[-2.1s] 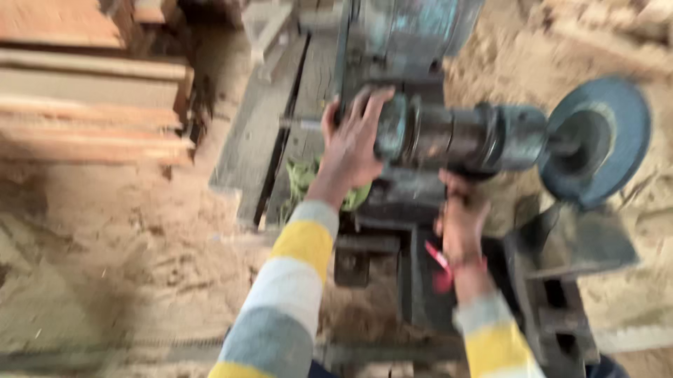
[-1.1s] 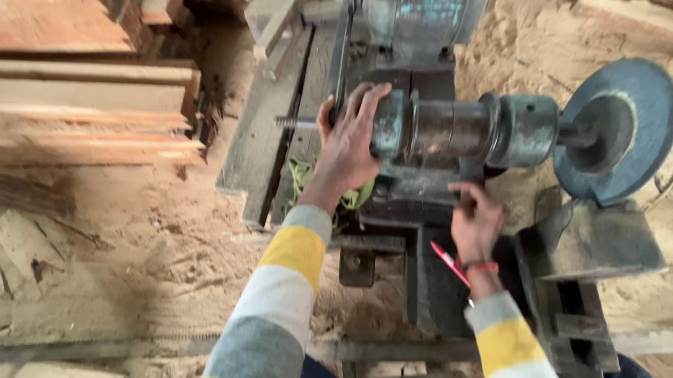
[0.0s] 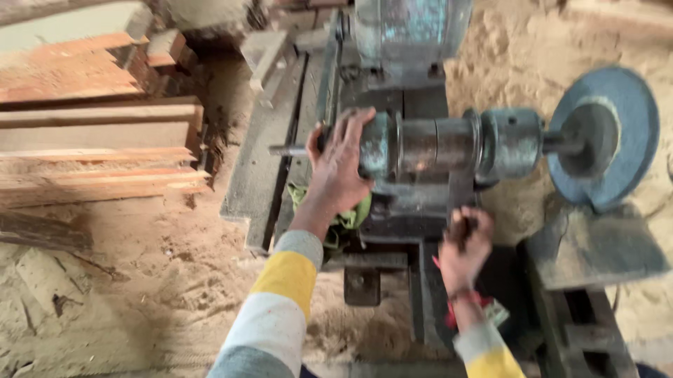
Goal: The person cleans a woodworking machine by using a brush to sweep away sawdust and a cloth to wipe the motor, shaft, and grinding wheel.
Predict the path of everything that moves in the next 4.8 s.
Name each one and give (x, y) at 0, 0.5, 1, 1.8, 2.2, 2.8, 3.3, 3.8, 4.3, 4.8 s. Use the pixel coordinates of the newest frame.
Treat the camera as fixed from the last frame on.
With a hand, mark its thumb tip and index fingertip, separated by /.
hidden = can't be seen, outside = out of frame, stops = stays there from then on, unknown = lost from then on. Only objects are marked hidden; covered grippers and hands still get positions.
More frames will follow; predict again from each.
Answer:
flat dark metal file: (462, 195) (464, 181) (468, 187) (461, 209) (465, 212) (454, 186) (403, 189) (392, 201) (398, 195) (400, 187)
right hand: (457, 211)/(465, 209) (464, 200)/(474, 197) (465, 198)/(478, 184) (459, 219)/(470, 217) (464, 224)/(475, 219) (455, 195)/(461, 187) (406, 191)/(397, 192) (403, 203)/(391, 204) (404, 210)/(394, 198) (399, 187)/(390, 189)

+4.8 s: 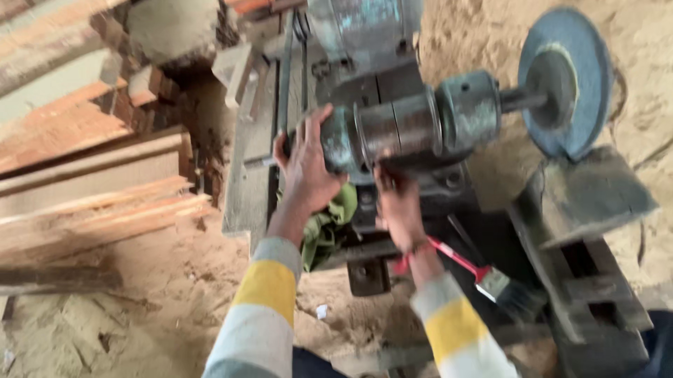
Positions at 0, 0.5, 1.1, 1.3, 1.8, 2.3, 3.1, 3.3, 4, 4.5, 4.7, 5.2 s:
flat dark metal file: (379, 171) (379, 186) (376, 168) (380, 172) (380, 175) (381, 169) (393, 165) (391, 160) (394, 180) (424, 183) (407, 178) (404, 167)
left hand: (348, 185)/(327, 114) (346, 181)/(325, 110) (346, 173)/(327, 99) (346, 174)/(324, 106) (341, 175)/(325, 106) (339, 174)/(323, 105) (341, 176)/(323, 107) (340, 181)/(321, 113) (343, 179)/(322, 106) (359, 182)/(324, 106) (359, 178)/(327, 105) (364, 176)/(326, 103)
right hand: (377, 172)/(370, 175) (383, 192)/(380, 181) (382, 172)/(376, 164) (380, 183)/(379, 167) (385, 185)/(386, 167) (383, 178)/(383, 165) (390, 167)/(393, 158) (379, 162)/(382, 168) (408, 204)/(403, 189) (424, 200)/(430, 166) (411, 202)/(416, 171) (404, 185)/(414, 157)

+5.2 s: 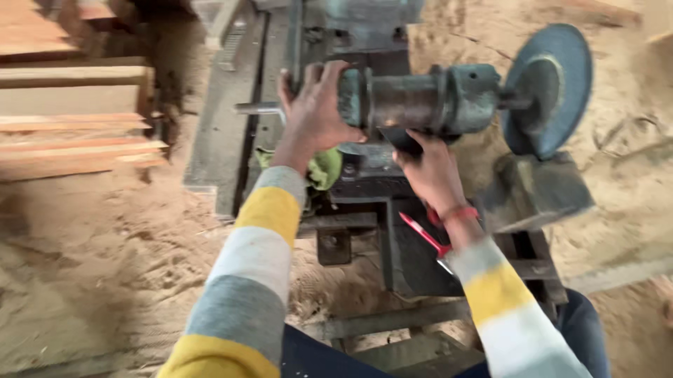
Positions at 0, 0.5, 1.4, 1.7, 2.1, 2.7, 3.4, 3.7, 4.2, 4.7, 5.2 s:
flat dark metal file: (402, 141) (460, 218) (466, 227) stops
red-handled paintbrush: (444, 254) (444, 254) (431, 147) (399, 139) (403, 158) (397, 154) (405, 145) (426, 158) (414, 133) (421, 155) (406, 160)
right hand: (398, 157)/(411, 134) (456, 240)/(473, 224) (441, 159)/(432, 151) (420, 149)/(408, 144) (426, 151)/(415, 147) (411, 145)/(402, 150) (407, 143)/(402, 146) (409, 159)/(403, 157) (390, 147)/(398, 146) (392, 166)/(401, 172) (421, 157)/(408, 151)

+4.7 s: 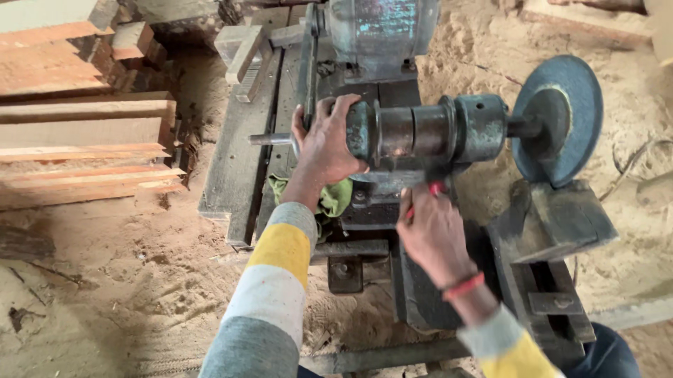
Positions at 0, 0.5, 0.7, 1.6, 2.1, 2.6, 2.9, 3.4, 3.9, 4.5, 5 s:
red-handled paintbrush: (434, 187) (419, 192) (400, 194) (474, 237) (405, 198) (389, 211) (388, 214) (432, 207) (428, 206) (420, 242) (417, 199)
green cloth: (329, 201) (329, 201) (329, 201) (329, 201) (297, 207) (354, 232) (352, 243) (341, 218) (376, 223) (362, 232) (378, 216)
left hand: (367, 173)/(356, 96) (369, 177)/(357, 99) (366, 176)/(353, 96) (341, 211)/(274, 182) (265, 194)/(285, 184) (383, 245)/(378, 227) (387, 236)/(385, 224) (318, 197)/(329, 199) (380, 224)/(390, 211) (340, 198)/(336, 190) (376, 201)/(377, 192)
right hand: (405, 197)/(414, 203) (434, 189)/(421, 183) (419, 187)/(404, 188) (500, 228)/(485, 224) (412, 214)/(399, 209) (382, 203)/(380, 204) (399, 216)/(375, 211) (431, 190)/(424, 194) (400, 186)/(397, 202) (398, 235)/(388, 224) (428, 186)/(410, 195)

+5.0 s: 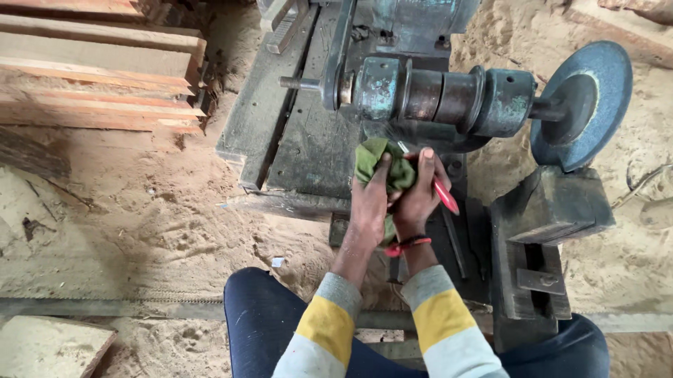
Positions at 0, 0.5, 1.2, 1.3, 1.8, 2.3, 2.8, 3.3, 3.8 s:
red-handled paintbrush: (419, 166) (421, 183) (493, 187) (466, 189) (390, 176) (386, 180) (359, 170) (416, 175) (470, 179)
green cloth: (383, 170) (364, 179) (313, 209) (317, 209) (333, 220) (344, 214) (339, 223) (338, 235) (401, 244)
left hand: (382, 159)/(384, 154) (357, 163)/(353, 155) (268, 198)/(284, 192) (274, 202)/(291, 196) (324, 213)/(316, 213) (349, 227)/(326, 205) (338, 230)/(321, 212) (330, 227)/(316, 228) (410, 236)/(383, 217)
right hand: (431, 155)/(412, 162) (403, 205)/(403, 188) (483, 174)/(488, 171) (456, 178)/(457, 175) (382, 172)/(380, 175) (379, 171)/(381, 169) (356, 167)/(361, 161) (406, 167)/(412, 168) (464, 168)/(468, 165)

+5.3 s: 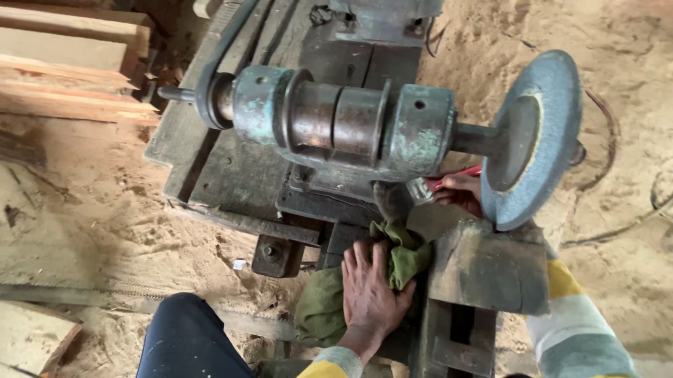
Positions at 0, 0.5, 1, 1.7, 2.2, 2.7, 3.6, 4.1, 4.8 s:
red-handled paintbrush: (432, 186) (447, 183) (464, 152) (447, 171) (449, 125) (454, 122) (432, 164) (581, 177) (406, 205)
green cloth: (363, 273) (364, 278) (369, 273) (373, 276) (375, 275) (368, 271) (366, 274) (363, 283) (290, 278)
left hand: (411, 282)/(384, 244) (413, 280)/(386, 244) (406, 278)/(376, 242) (408, 285)/(382, 244) (409, 291)/(382, 247) (408, 286)/(378, 242) (408, 284)/(380, 246) (413, 285)/(385, 249) (268, 270)/(274, 254)
right hand: (451, 174)/(439, 175) (471, 160)/(460, 156) (497, 155)/(487, 147) (476, 166)/(468, 158) (475, 181)/(469, 177) (484, 179)/(482, 175) (460, 186)/(462, 181) (544, 189)/(559, 185) (392, 195)/(402, 197)

